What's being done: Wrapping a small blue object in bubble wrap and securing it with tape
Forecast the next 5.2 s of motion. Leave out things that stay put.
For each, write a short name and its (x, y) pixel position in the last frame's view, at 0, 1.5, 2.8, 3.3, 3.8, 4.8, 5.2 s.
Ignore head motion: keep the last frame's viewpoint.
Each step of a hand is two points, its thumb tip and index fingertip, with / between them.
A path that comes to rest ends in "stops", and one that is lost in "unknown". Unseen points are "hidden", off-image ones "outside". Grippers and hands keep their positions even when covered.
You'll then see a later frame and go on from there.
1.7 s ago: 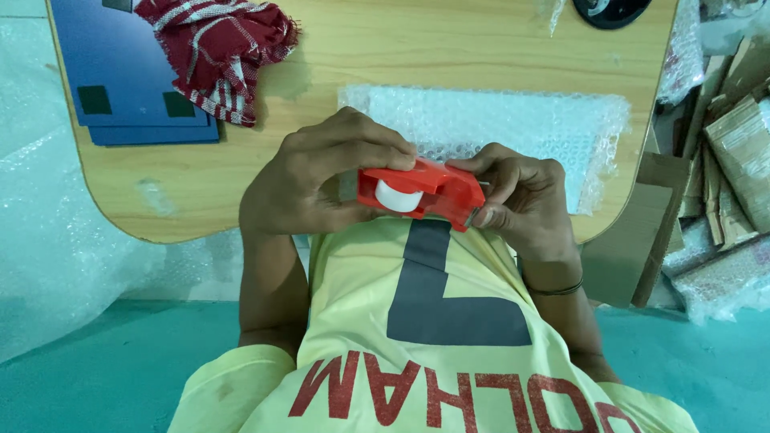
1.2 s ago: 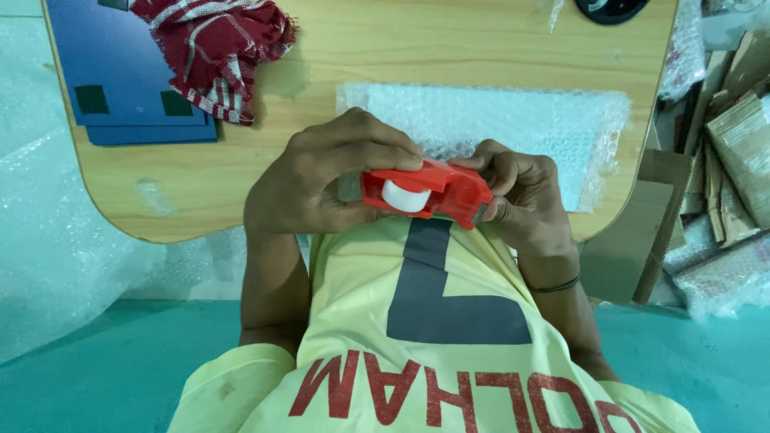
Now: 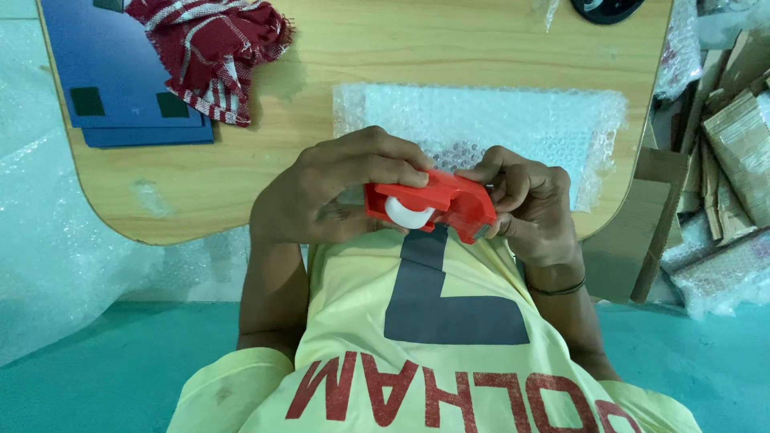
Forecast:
red tape dispenser: (428, 202) (369, 196) (222, 159) stops
left hand: (405, 220)/(421, 179) (352, 229)/(347, 163) (498, 194)/(502, 165) (532, 133)/(586, 108) (526, 147)/(559, 117) (522, 149)/(561, 121) (515, 154)/(553, 115)
right hand: (496, 225)/(499, 219) (502, 248)/(491, 235) (601, 157)/(656, 115) (600, 168)/(626, 128) (605, 177)/(633, 134) (555, 156)/(569, 147) (547, 174)/(551, 161)

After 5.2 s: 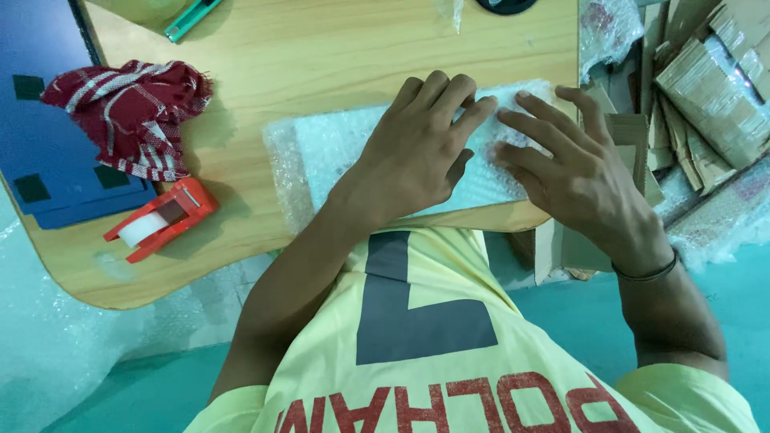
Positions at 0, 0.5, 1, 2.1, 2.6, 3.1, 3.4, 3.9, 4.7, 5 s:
bubble-wrapped light blue flat panel: (411, 161) (411, 161) (411, 161) (411, 161) (411, 161) (411, 154) (418, 147) (419, 146) (414, 111) (380, 59)
left hand: (462, 149)/(486, 105) (461, 151)/(488, 109) (467, 150)/(489, 105) (356, 199)/(356, 175) (346, 194)/(348, 167) (321, 185)/(326, 164) (303, 182)/(299, 159) (343, 189)/(314, 160) (348, 182)/(274, 69) (297, 88)/outside
right hand: (499, 162)/(497, 149) (494, 166)/(497, 146) (487, 134)/(516, 95) (484, 150)/(491, 113) (456, 180)/(448, 123) (430, 219)/(416, 125) (437, 207)/(438, 120) (410, 136)/(396, 47) (394, 4)/(393, 21) outside

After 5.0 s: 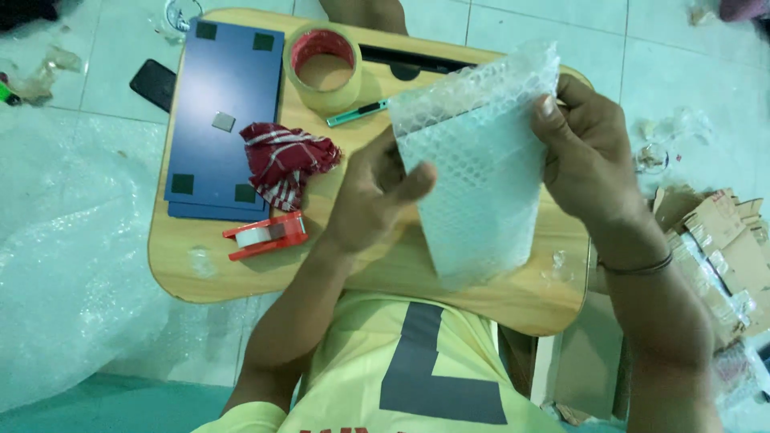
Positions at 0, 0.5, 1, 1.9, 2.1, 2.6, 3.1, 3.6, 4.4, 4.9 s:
bubble-wrapped light blue flat panel: (476, 168) (461, 194) (461, 205) (465, 227) (467, 231) (477, 241) (471, 239) (476, 224) (444, 214) (432, 235)
left hand: (441, 170)/(454, 123) (450, 133)/(416, 164) (451, 145)/(464, 117) (446, 168)/(479, 154) (439, 182)/(487, 185) (425, 198)/(496, 212) (464, 207)/(494, 214) (463, 179)/(489, 149) (427, 129)/(439, 111) (419, 162)/(413, 148)
right hand: (538, 95)/(517, 97) (504, 139)/(513, 149) (507, 146)/(505, 121) (518, 170)/(523, 157) (526, 197)/(517, 187) (600, 310)/(521, 208) (537, 226)/(524, 204) (536, 202)/(525, 198) (488, 137)/(475, 114) (453, 152)/(438, 138)

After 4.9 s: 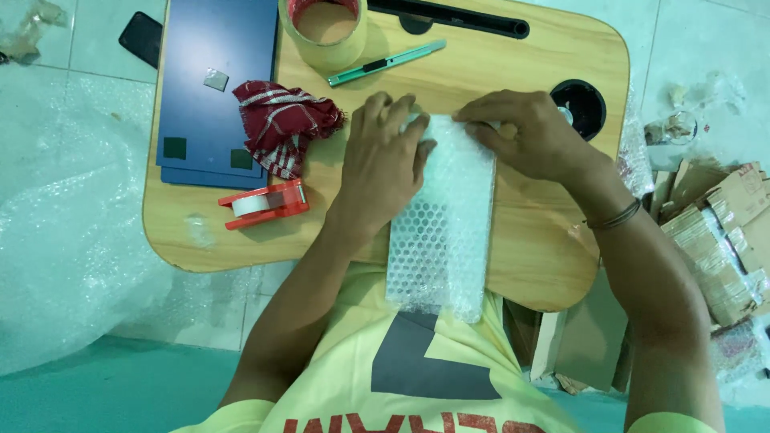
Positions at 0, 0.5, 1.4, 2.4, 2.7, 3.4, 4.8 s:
red tape dispenser: (265, 204) (265, 204) (306, 209) (442, 177) (435, 176) (438, 174) (439, 170)
left hand: (430, 138)/(423, 122) (433, 160)/(422, 131) (309, 239)/(296, 183) (414, 191)/(439, 148) (411, 191)/(433, 156) (412, 185)/(432, 150) (418, 189)/(441, 136)
right hand: (467, 127)/(451, 112) (440, 143)/(439, 121) (435, 146)/(439, 131) (472, 146)/(457, 133) (451, 186)/(466, 177) (490, 188)/(492, 198) (490, 185)/(484, 184)

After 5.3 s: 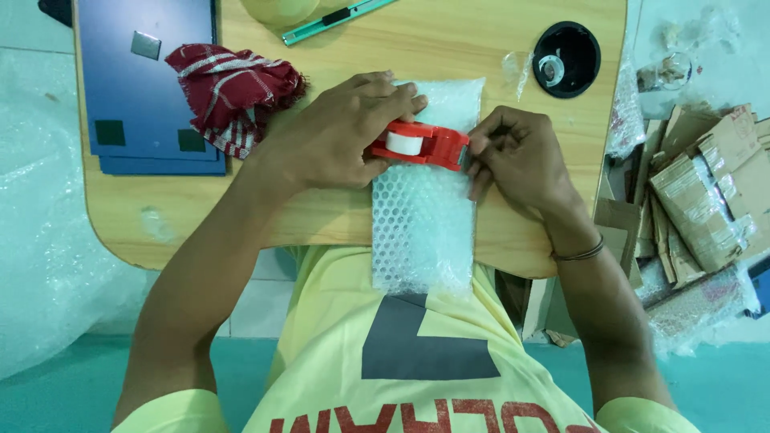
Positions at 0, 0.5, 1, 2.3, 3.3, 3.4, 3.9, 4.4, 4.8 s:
red tape dispenser: (420, 146) (396, 133) (296, 184) (345, 163) stops
left hand: (389, 162)/(423, 100) (382, 163)/(400, 91) (285, 212)/(275, 165) (387, 37)/(382, 36) (402, 47)/(393, 53) (401, 44)/(398, 53) (400, 43)/(385, 47) (385, 90)/(381, 104) (379, 104)/(374, 121)
right hand: (467, 139)/(472, 151) (476, 147)/(470, 138) (468, 158)/(465, 152) (427, 97)/(423, 70) (413, 126)/(425, 91) stops

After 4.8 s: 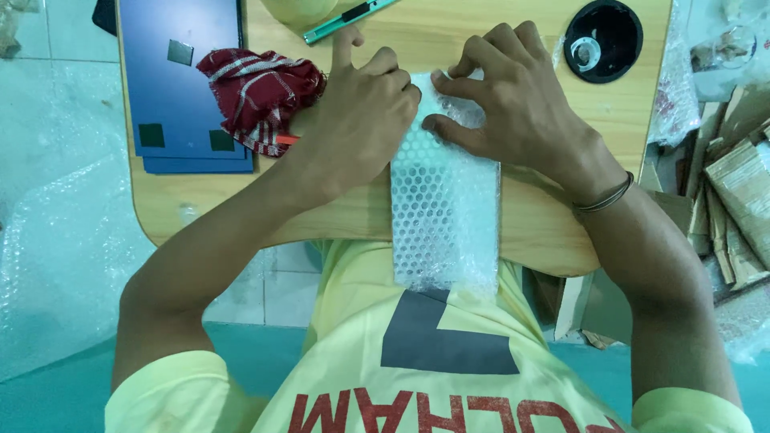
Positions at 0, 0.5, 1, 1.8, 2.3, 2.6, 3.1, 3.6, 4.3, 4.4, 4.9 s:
red tape dispenser: (288, 141) (288, 141) (288, 141) (380, 117) (419, 86) (415, 85) (401, 84) (406, 81) (408, 88) (411, 91) (415, 98)
left hand: (390, 103)/(386, 120) (396, 141)/(407, 122) (360, 110)/(404, 82) (358, 139)/(374, 93) (420, 103)/(419, 54) (411, 98)/(413, 53) (384, 101)/(391, 45) (395, 102)/(394, 44) (401, 124)/(397, 57) (401, 121)/(400, 62) (404, 133)/(405, 69)
right hand: (422, 121)/(436, 83) (424, 127)/(438, 80) (449, 91)/(441, 56) (462, 121)/(468, 35) (432, 120)/(446, 72) (434, 110)/(448, 100) (460, 104)/(475, 111) (468, 99)/(475, 106) (472, 112)/(473, 108) (473, 114)/(473, 114) (479, 120)/(476, 120)

